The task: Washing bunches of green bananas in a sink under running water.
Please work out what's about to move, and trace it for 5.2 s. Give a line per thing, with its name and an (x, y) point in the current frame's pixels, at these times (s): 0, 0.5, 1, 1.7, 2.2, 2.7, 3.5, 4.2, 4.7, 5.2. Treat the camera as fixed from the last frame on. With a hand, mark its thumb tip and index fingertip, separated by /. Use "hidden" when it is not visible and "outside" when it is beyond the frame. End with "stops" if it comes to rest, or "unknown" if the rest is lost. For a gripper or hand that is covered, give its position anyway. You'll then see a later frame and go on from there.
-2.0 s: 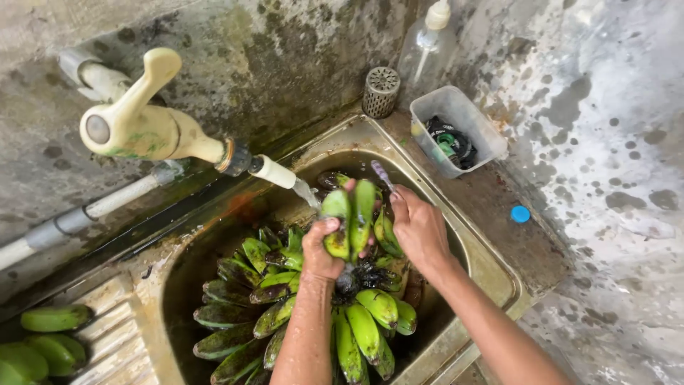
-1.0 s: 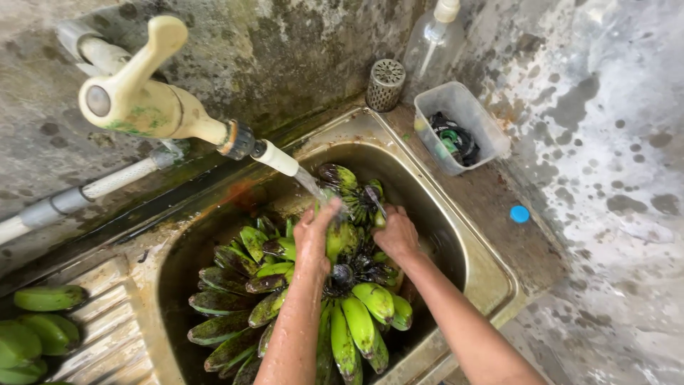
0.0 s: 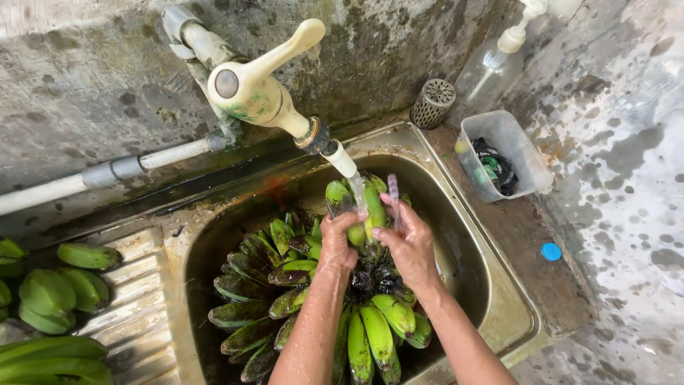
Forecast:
small cluster of green bananas: (357, 209) (384, 214) (370, 218) (343, 210) (83, 246) (123, 258) stops
purple and orange toothbrush: (394, 198) (420, 200) (401, 207) (435, 209) (408, 251) (406, 258) (415, 266) (423, 261) (301, 167) (269, 153)
left hand: (362, 217)/(361, 213) (350, 213)/(373, 198) (362, 227)/(369, 190) (343, 217)/(335, 190) (150, 248)/(44, 224) (161, 260)/(162, 227) (277, 215)/(276, 180) (379, 214)/(378, 212) (385, 275)/(364, 269) (372, 287)/(358, 280)
right hand: (375, 231)/(381, 199) (395, 217)/(398, 207) (397, 225)/(402, 197) (442, 234)/(438, 218) (414, 265)/(414, 259) (414, 273)/(414, 263) (425, 277)/(425, 268) (430, 279)/(424, 260) (335, 175)/(314, 162) (313, 154)/(280, 150)

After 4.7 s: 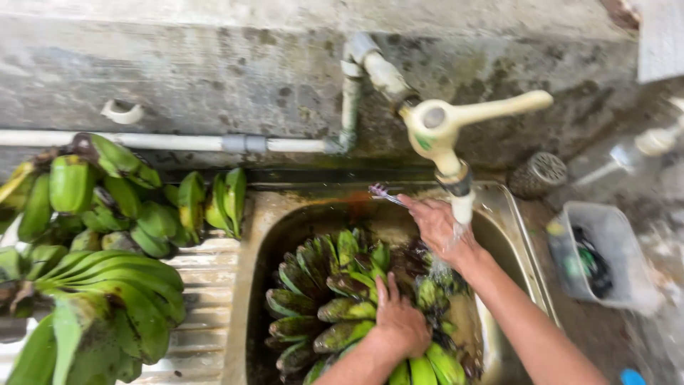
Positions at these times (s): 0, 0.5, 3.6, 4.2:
purple and orange toothbrush: (393, 199) (366, 174) (449, 219) (495, 317)
left hand: (432, 336)/(411, 319) (413, 341)/(400, 326) unknown
right hand: (422, 218)/(407, 198) (404, 190)/(377, 175) (458, 236)/(448, 226) (512, 321)/(489, 307)

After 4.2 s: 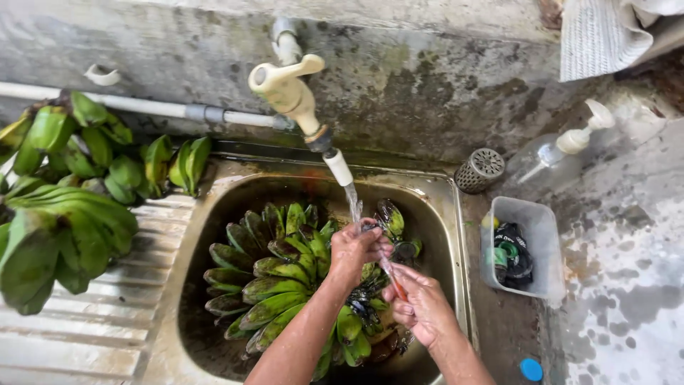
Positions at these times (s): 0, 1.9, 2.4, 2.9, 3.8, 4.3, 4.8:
purple and orange toothbrush: (389, 272) hidden hidden hidden (355, 265) (330, 267) (313, 223)
right hand: (398, 274)/(386, 263) (210, 168)/(204, 146) (346, 194)/(361, 182) (332, 207)/(338, 206) (401, 176)/(423, 164) (372, 192)/(393, 177) (333, 236)/(325, 225)

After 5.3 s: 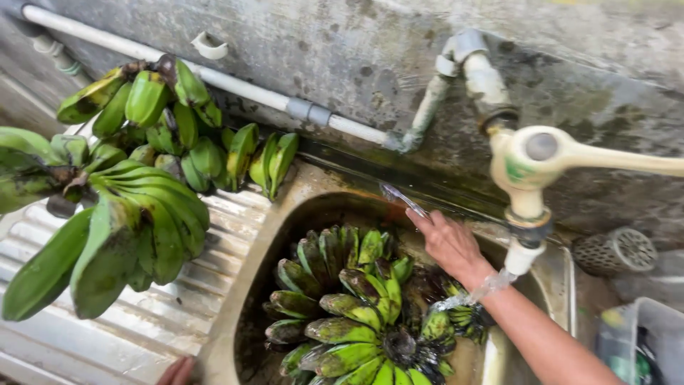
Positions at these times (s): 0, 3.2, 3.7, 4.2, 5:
purple and orange toothbrush: (408, 203) hidden (451, 213) (478, 223) (454, 357)
right hand: (437, 233)/(411, 205) (529, 207)/(509, 197) (487, 245)/(469, 222) (491, 253)/(496, 241) (489, 349)/(466, 353)

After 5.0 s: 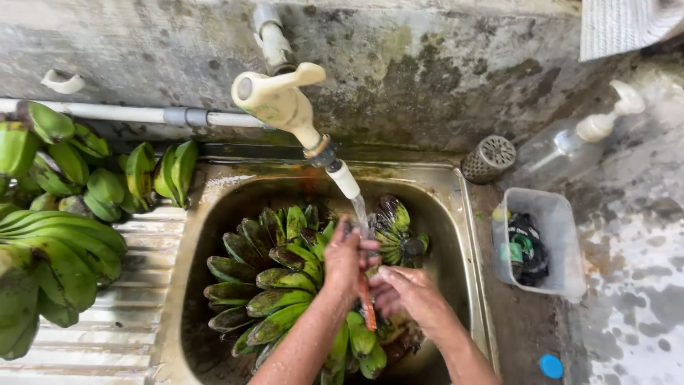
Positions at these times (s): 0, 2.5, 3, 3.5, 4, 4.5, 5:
purple and orange toothbrush: (363, 287) hidden hidden outside (303, 313) (349, 283) (361, 261)
small banana bunch with dark purple ends: (399, 233) (399, 233) (399, 233) (399, 233) (380, 220) (344, 230) (345, 223)
right hand: (383, 269)/(370, 279) (335, 220)/(332, 211) (318, 144)/(303, 140) (351, 242)/(347, 232) (374, 223)/(396, 220) (360, 253)/(357, 233) (369, 268)/(361, 258)

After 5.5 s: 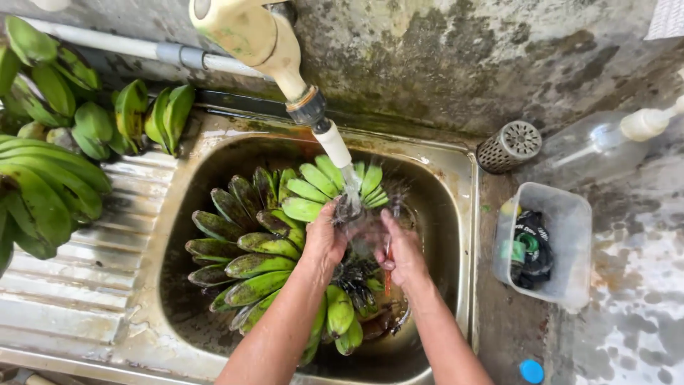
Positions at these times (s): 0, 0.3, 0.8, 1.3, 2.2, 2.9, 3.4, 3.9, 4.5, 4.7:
purple and orange toothbrush: (388, 262) (404, 200) (335, 191) (376, 226) (375, 178) (383, 171) (389, 167) (365, 197) (360, 205) (368, 197)
small banana bunch with dark purple ends: (337, 192) (328, 180) (301, 185) (303, 190) (335, 219) (346, 207) (331, 193) (345, 198) (334, 190) (330, 183)
left hand: (336, 199)/(342, 197) (334, 199)/(339, 196) (330, 203)/(331, 200) (330, 207)/(319, 184) (343, 200)/(316, 173) (331, 197)/(324, 176) (336, 193)/(333, 184) (333, 190)/(331, 187) stops
right hand: (383, 214)/(373, 220) (387, 200)/(387, 200) (349, 217)/(340, 190) (380, 244)/(377, 225) (381, 213)/(364, 198) (387, 200)/(372, 189) (375, 187)/(383, 177) (357, 216)/(360, 202) (363, 225)/(360, 215) (372, 183)/(373, 205)

